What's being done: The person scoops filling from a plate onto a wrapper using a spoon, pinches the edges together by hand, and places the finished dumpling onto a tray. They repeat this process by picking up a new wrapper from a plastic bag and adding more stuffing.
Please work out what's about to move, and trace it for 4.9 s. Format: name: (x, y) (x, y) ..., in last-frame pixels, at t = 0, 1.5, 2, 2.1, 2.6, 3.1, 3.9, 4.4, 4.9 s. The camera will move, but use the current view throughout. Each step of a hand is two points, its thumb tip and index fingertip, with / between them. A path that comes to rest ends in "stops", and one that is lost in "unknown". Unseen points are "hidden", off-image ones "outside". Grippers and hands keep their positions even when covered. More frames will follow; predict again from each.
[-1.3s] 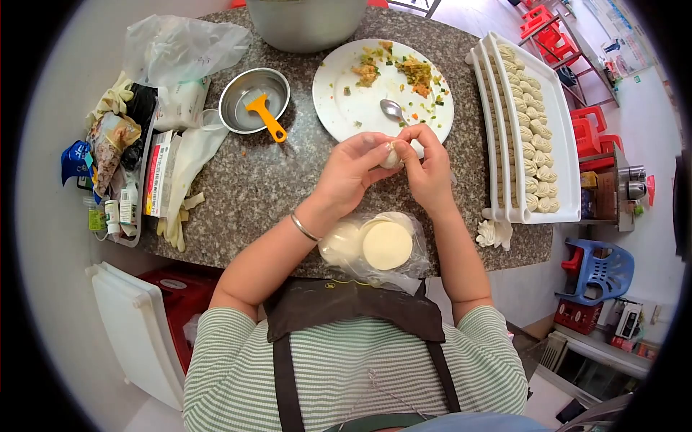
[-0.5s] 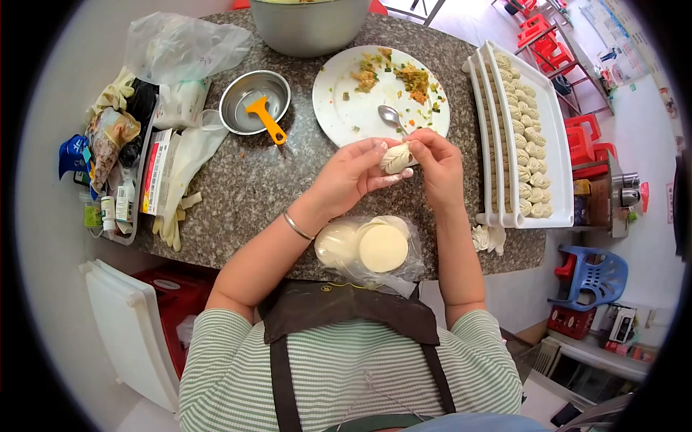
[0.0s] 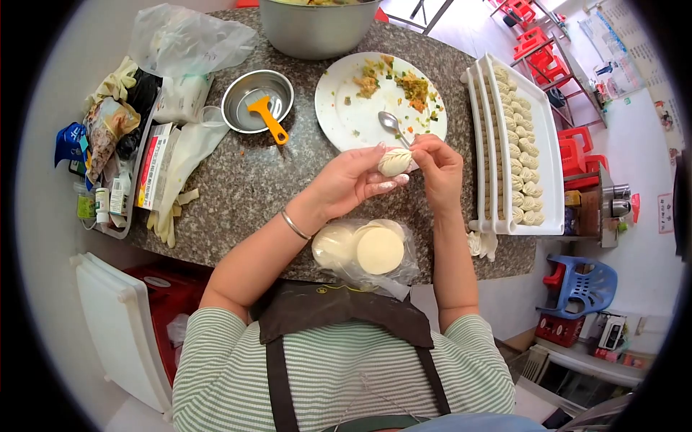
metal spoon: (401, 135) (401, 135) (448, 102) (435, 120) (410, 160) (409, 155) (389, 162) (386, 159) (377, 174)
round dumpling wrapper: (379, 251) (396, 265) (380, 184) (358, 185) (325, 187) (330, 183) (358, 175) (349, 168) (345, 168)
left hand: (379, 147)/(401, 155) (412, 256)/(411, 249) (363, 182)/(377, 168) (348, 181)/(360, 167) (313, 195)/(325, 175) (314, 177)/(328, 168) (338, 160)/(360, 157) (330, 151)/(350, 149) (329, 154)/(348, 152)
right hand: (410, 155)/(410, 147) (469, 144)/(474, 122) (453, 123)/(449, 111) (438, 134)/(434, 123) (432, 193)/(428, 179) (430, 182)/(425, 168) (413, 192)/(408, 175) (411, 188)/(405, 173) (407, 203)/(399, 186)

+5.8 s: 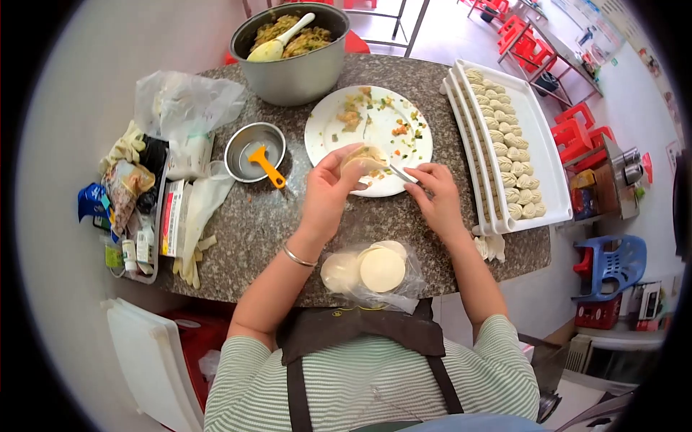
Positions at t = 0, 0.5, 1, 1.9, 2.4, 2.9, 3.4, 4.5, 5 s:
round dumpling wrapper: (364, 161) (366, 168) (373, 176) (371, 179) (375, 182) (378, 185) stops
left hand: (360, 164)/(361, 146) (361, 178)/(362, 164) (365, 183)/(369, 175) (367, 182)/(364, 165) (366, 183)/(367, 175) stops
right hand: (412, 183)/(410, 168) (378, 164)/(374, 162) (381, 172)/(384, 172) stops

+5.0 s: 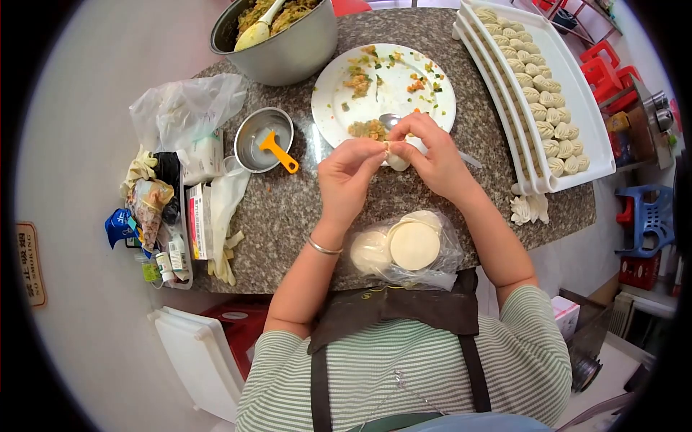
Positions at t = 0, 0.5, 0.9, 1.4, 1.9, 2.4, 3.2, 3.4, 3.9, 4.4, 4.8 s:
metal spoon: (419, 137) (419, 137) (419, 137) (419, 137) (419, 137) (419, 137) (419, 137) (419, 137) (415, 134) (390, 128) (390, 174)
round dumpling wrapper: (396, 158) (390, 153) (387, 156) (393, 152) (394, 154) (528, 11) (516, 17) hidden hidden hidden hidden
round dumpling wrapper: (414, 245) (414, 245) (414, 245) (414, 245) (414, 245) (414, 245) (413, 254) (417, 237) (395, 173) (353, 196) (364, 170)
left hand: (382, 156)/(383, 147) (379, 151)/(383, 143) (377, 151)/(379, 145) (377, 150)/(385, 135) (372, 149)/(391, 136) (419, 238)/(426, 222) (422, 255)/(421, 250) (412, 214)/(409, 209) (377, 173)/(394, 157) (341, 195)/(350, 180) (339, 167)/(359, 155)
right hand: (397, 144)/(401, 143) (396, 143)/(396, 141) (390, 145)/(394, 144) (400, 134)/(404, 136) (404, 147)/(398, 129) (520, 15)/(524, 3) (514, 11)/(513, 12) (518, 1)/(518, 1) (442, 170)/(438, 142) (418, 139)/(408, 129) (423, 195)/(413, 182)

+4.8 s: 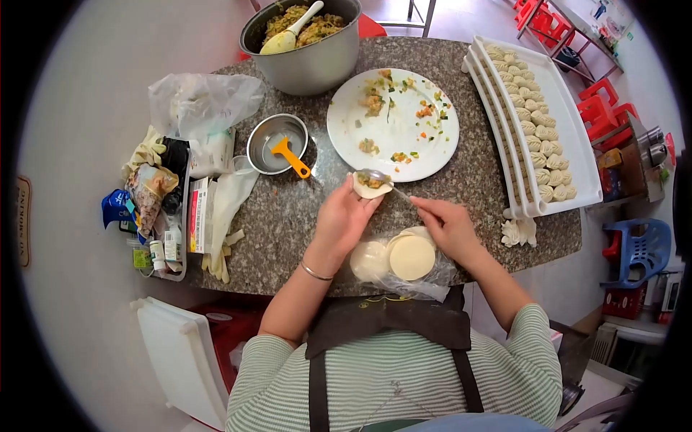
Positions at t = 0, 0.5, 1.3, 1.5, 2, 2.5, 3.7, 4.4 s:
metal spoon: (396, 189) (387, 191) (411, 144) stops
round dumpling wrapper: (372, 184) (359, 185) (390, 155) (387, 160) (390, 163) (393, 167) (402, 168) (409, 172)
left hand: (351, 177)/(370, 168) (335, 179)/(355, 171) (396, 160)/(390, 136) (392, 167)/(390, 149) (391, 168)/(393, 156) (395, 170)/(394, 158) (395, 173)/(394, 163) (399, 174)/(401, 160)
right hand: (424, 211)/(417, 198) (415, 211)/(406, 198) (416, 159)/(413, 153) (411, 155)/(406, 154) (410, 160)/(408, 158) (414, 163)/(414, 159) (417, 164)/(417, 161) (419, 161)/(422, 161)

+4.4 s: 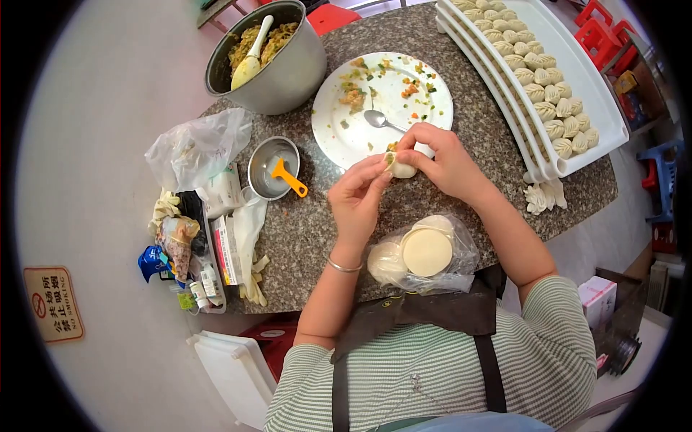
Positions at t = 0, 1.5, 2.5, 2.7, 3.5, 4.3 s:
round dumpling wrapper: (400, 165) (399, 172) (391, 172) (392, 174) (395, 171) (613, 123)
left hand: (387, 173)/(385, 157) (387, 174)/(386, 165) (381, 171)/(379, 159) (380, 171)/(381, 163) (373, 171)/(392, 161) (419, 247)/(424, 229)
right hand: (403, 154)/(407, 152) (395, 162)/(399, 159) (392, 161)/(397, 159) (390, 163)/(395, 161) (400, 150)/(395, 149) (618, 136)/(609, 110)

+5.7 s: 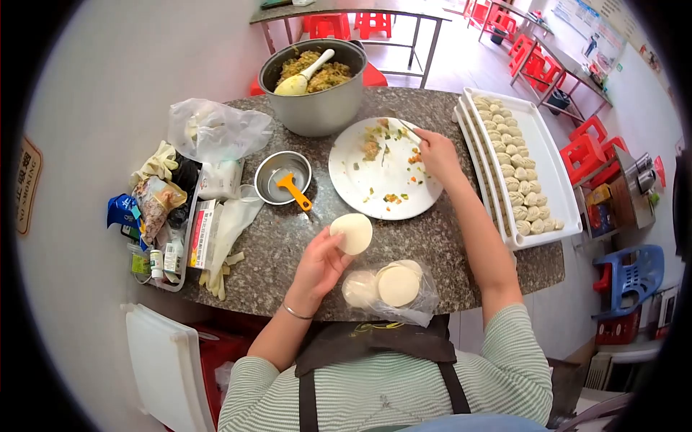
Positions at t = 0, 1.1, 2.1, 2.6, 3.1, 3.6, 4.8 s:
metal spoon: (409, 130) (397, 224) (401, 201) (404, 189) stops
round dumpling wrapper: (350, 233) (360, 228) (383, 188) (391, 197) (395, 202) (399, 204) (401, 207)
left hand: (338, 234)/(347, 221) (341, 222)/(357, 217) (380, 199)/(378, 181) (390, 206)/(392, 196) stops
right hand: (421, 139)/(417, 128) (424, 244)/(417, 230) (399, 191)/(394, 183) (402, 195)/(400, 193) (403, 200)/(403, 197) stops

